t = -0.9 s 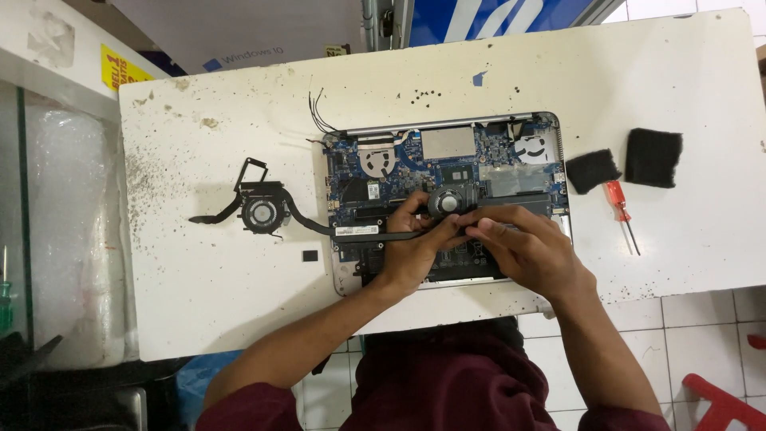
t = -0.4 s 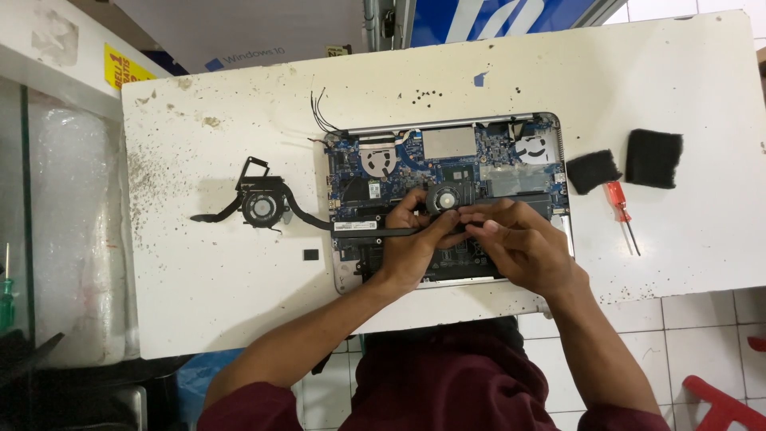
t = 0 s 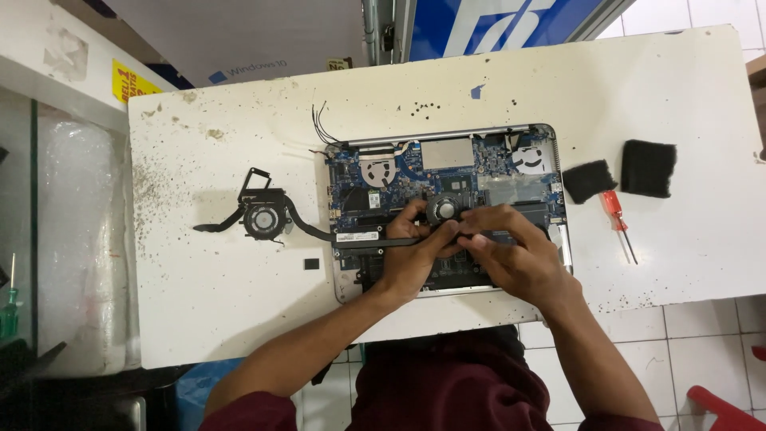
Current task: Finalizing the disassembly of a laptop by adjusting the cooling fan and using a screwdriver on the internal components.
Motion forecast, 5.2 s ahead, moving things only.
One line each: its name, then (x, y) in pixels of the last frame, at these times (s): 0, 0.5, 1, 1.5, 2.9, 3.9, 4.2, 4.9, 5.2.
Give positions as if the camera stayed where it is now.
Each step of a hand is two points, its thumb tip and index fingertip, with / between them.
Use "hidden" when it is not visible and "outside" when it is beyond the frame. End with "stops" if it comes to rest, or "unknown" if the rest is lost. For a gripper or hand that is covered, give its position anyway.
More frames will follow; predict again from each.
slim dark precision screwdriver: (493, 236) (496, 242) (496, 244) (498, 248) (490, 242) (510, 211) (497, 216) (529, 208) (513, 218)
left hand: (456, 223)/(446, 211) (457, 223)/(447, 211) (456, 223)/(446, 211) (454, 225)/(445, 213) (458, 225)/(448, 213) (459, 233)/(460, 204) (449, 240)/(449, 215) (446, 238)/(455, 209) (451, 241)/(459, 204)
right hand: (462, 238)/(467, 244) (470, 241)/(475, 248) (465, 241)/(462, 244) (467, 241)/(472, 244) (473, 238)/(486, 253) (504, 199)/(531, 200) (479, 213)/(503, 208) (520, 200)/(538, 192) (506, 216)/(474, 217)

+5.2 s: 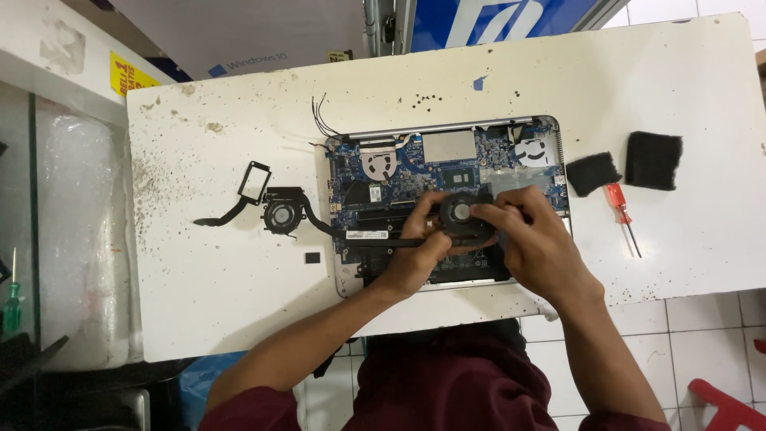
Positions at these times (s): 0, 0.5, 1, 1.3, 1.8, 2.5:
slim dark precision screwdriver: (515, 211) (518, 213) (518, 216) (518, 216) (518, 215) (500, 198)
right hand: (507, 209)/(475, 210) (501, 213)/(474, 214) (504, 210)/(490, 207) (508, 213)/(487, 211) (534, 213)/(504, 209) (494, 202)/(476, 194)

